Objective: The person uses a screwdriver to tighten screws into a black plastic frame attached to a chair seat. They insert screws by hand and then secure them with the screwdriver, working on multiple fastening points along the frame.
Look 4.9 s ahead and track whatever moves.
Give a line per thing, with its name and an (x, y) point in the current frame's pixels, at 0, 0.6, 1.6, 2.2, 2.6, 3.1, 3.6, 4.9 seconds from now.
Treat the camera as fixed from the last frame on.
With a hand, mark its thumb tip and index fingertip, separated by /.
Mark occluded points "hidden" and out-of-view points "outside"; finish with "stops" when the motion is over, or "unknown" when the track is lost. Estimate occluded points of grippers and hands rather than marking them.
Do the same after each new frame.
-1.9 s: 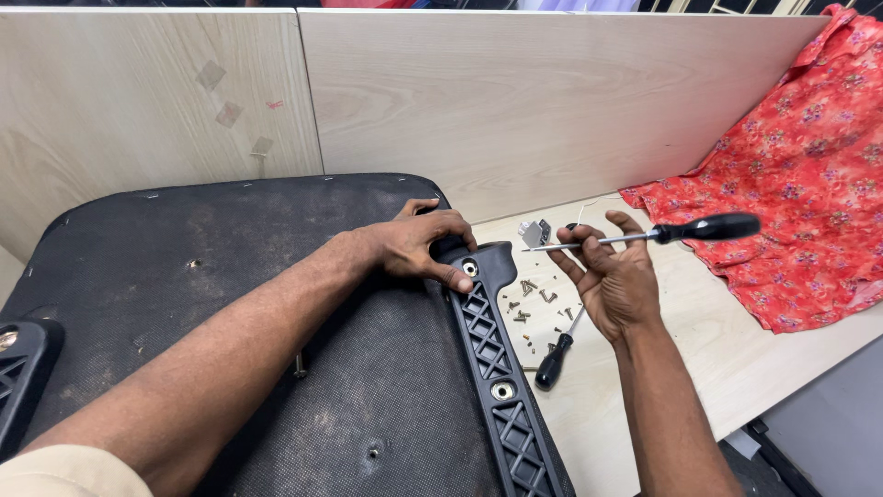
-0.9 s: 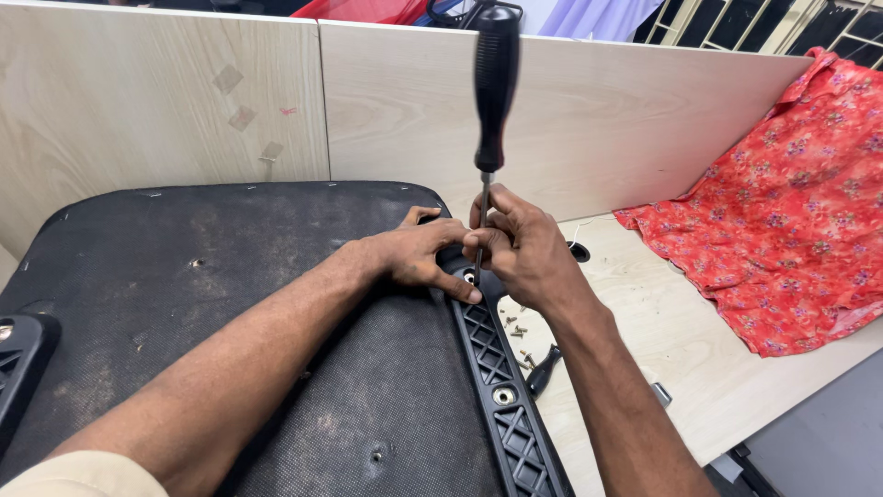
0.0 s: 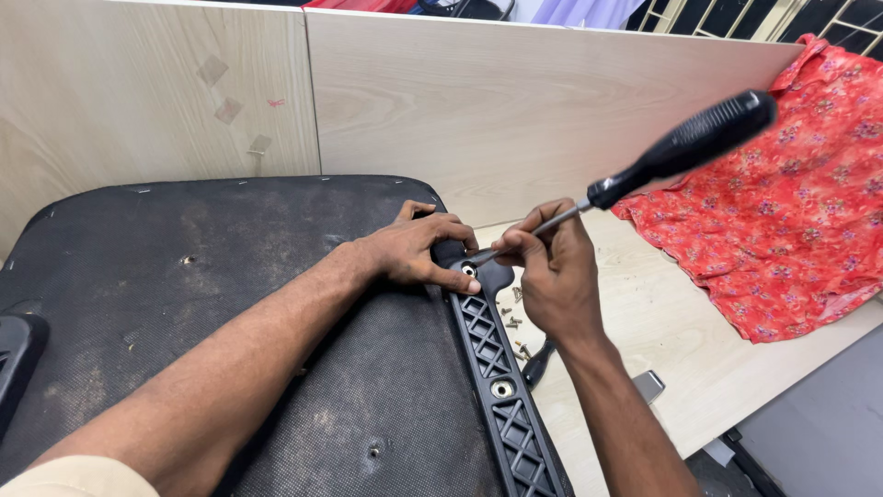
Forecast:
long black-handled screwdriver: (607, 191) (485, 151) (612, 245) (569, 190) (630, 294) (608, 302) (613, 320) (631, 364)
right hand: (515, 231)/(523, 233) (485, 225)/(475, 211) (524, 263)/(526, 273) (507, 260)/(522, 259) (515, 279)/(537, 298) (504, 278)/(529, 299) (535, 289)/(551, 303) (615, 296)/(596, 332)

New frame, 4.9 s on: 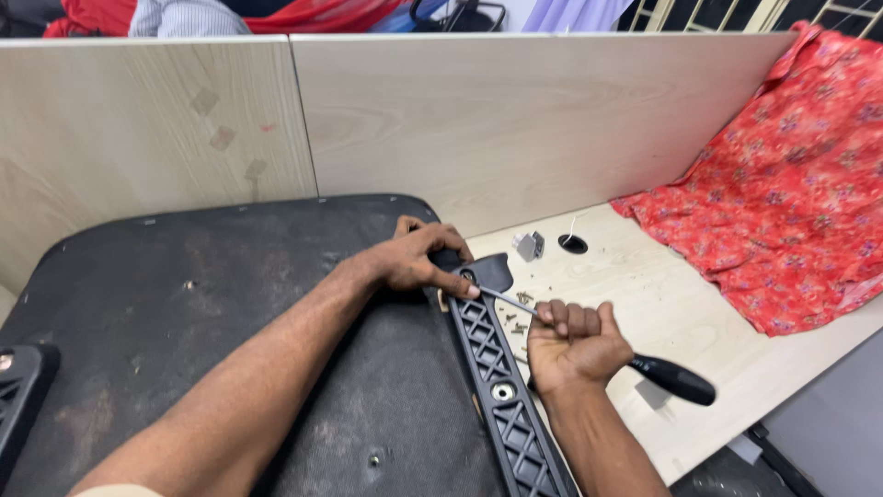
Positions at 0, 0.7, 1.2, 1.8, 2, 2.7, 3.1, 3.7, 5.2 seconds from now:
long black-handled screwdriver: (632, 360) (656, 296) (646, 274) (667, 229) (542, 187) (464, 240) (484, 230) (605, 354) (589, 356)
small metal washer: (468, 276) (500, 261) (471, 258) (459, 260) (459, 262) (454, 259) hidden hidden hidden
left hand: (471, 302)/(466, 268) (472, 293)/(465, 267) (474, 292)/(475, 251) (474, 273)/(475, 266) (471, 278)/(473, 263) (466, 278)/(456, 276) (466, 280)/(464, 271) (466, 274)/(462, 280) (458, 248)/(459, 262)
right hand: (611, 292)/(594, 330) (642, 231)/(609, 286) (630, 213)/(596, 269) (617, 174)/(602, 212) (507, 212)/(520, 219) (455, 260)/(466, 249) (475, 248)/(482, 251) (590, 368)/(595, 381) (481, 290)/(454, 311)

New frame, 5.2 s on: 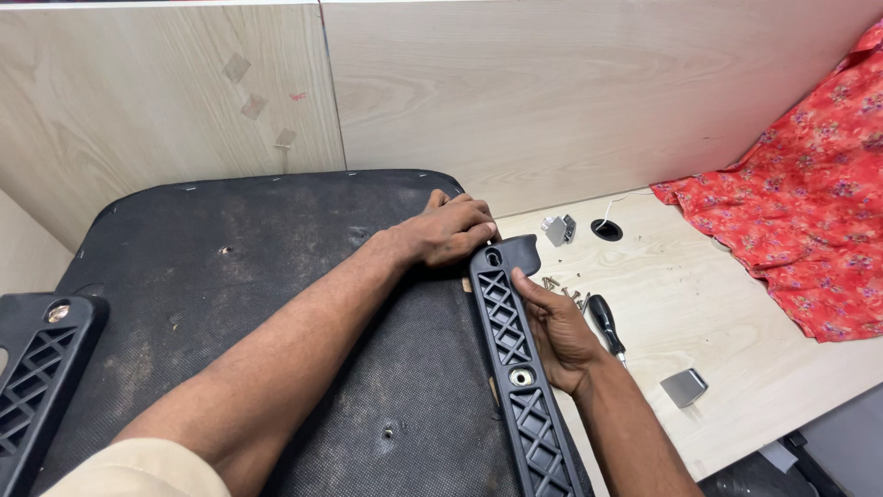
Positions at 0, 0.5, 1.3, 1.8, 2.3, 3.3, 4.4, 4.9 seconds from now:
left hand: (494, 226)/(493, 241) (518, 219)/(484, 234) (522, 206)/(501, 212) (502, 247)/(465, 193) (496, 253)/(461, 202) (493, 258)/(471, 240) (527, 223)/(485, 231) (502, 266)/(476, 235)
right hand: (515, 271)/(485, 290) (506, 297)/(484, 295) (495, 304)/(479, 294) (493, 299)/(475, 291) (494, 298)/(480, 300) (493, 289)/(479, 295) stops

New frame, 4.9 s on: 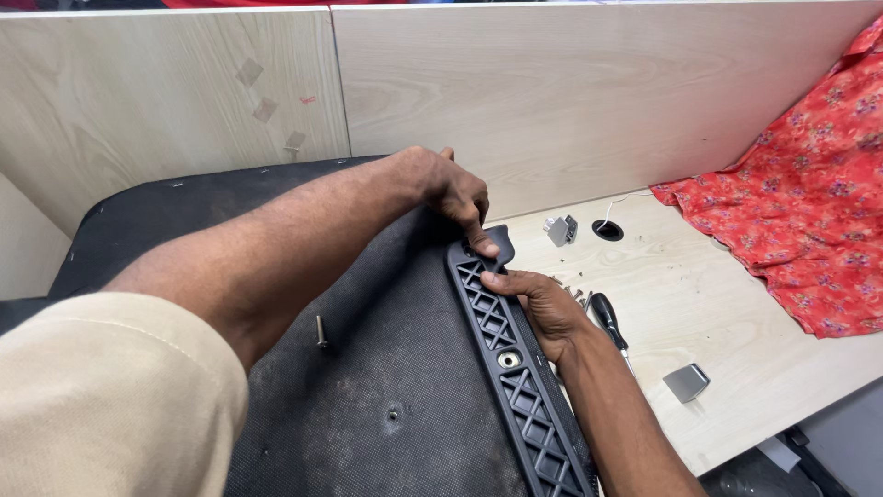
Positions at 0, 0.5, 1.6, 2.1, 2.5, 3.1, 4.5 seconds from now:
black plastic lattice frame: (506, 352) (504, 355) (501, 323) (509, 361) stops
long metal bolt: (320, 331) (320, 331) (352, 348) (437, 342) (510, 336) (507, 354) (512, 355)
left hand: (497, 261)/(472, 234) (481, 270)/(476, 229) (481, 266)/(472, 230) (481, 261)/(471, 231) (487, 262)/(472, 230) stops
right hand: (486, 279)/(475, 286) (486, 279)/(481, 290) (371, 350)/(348, 347) (491, 292)/(467, 258) (520, 339)/(504, 329) (521, 357)/(515, 348) (513, 365)/(514, 345)

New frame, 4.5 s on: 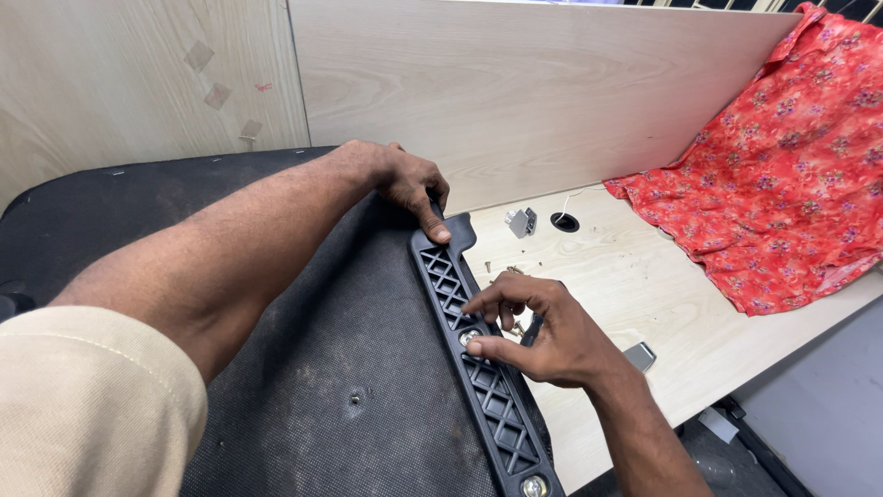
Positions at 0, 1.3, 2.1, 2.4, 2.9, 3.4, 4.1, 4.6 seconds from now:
black plastic lattice frame: (470, 341) (471, 344) (470, 349) (473, 349) (472, 351) (449, 317) (447, 316) (452, 321)
left hand: (449, 244)/(432, 217) (449, 243)/(434, 215) (453, 241)/(435, 215) (452, 238)/(436, 215) (474, 209)/(432, 215) (456, 208)/(431, 209) (445, 198)/(420, 206) (466, 208)/(423, 204)
right hand: (472, 345)/(472, 326) (480, 343)/(474, 331) (456, 344)/(481, 333) (485, 330)/(469, 332) (464, 336)/(466, 334) (444, 336)/(455, 311) (433, 339)/(468, 286) (439, 338)/(471, 279)

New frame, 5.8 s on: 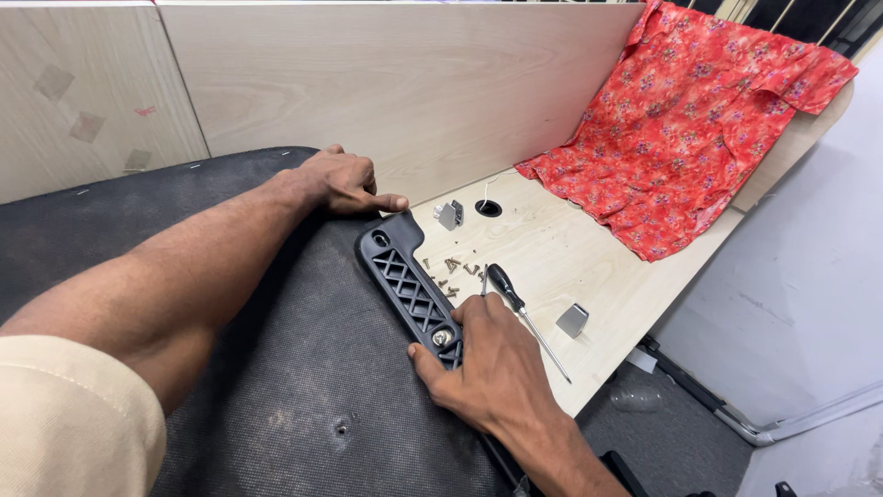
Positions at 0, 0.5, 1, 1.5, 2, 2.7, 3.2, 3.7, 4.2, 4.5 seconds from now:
left hand: (406, 210)/(353, 215) (401, 224)/(368, 211) (407, 223)/(374, 215) (410, 225)/(376, 208) stops
right hand: (416, 351)/(462, 320) (420, 363)/(472, 332) (420, 371)/(460, 318) (458, 327)/(446, 316) (454, 345)/(441, 334) (449, 341)/(445, 327) (448, 345)/(436, 329) (448, 341)/(442, 316) (445, 342)/(454, 329) (456, 337)/(447, 313)

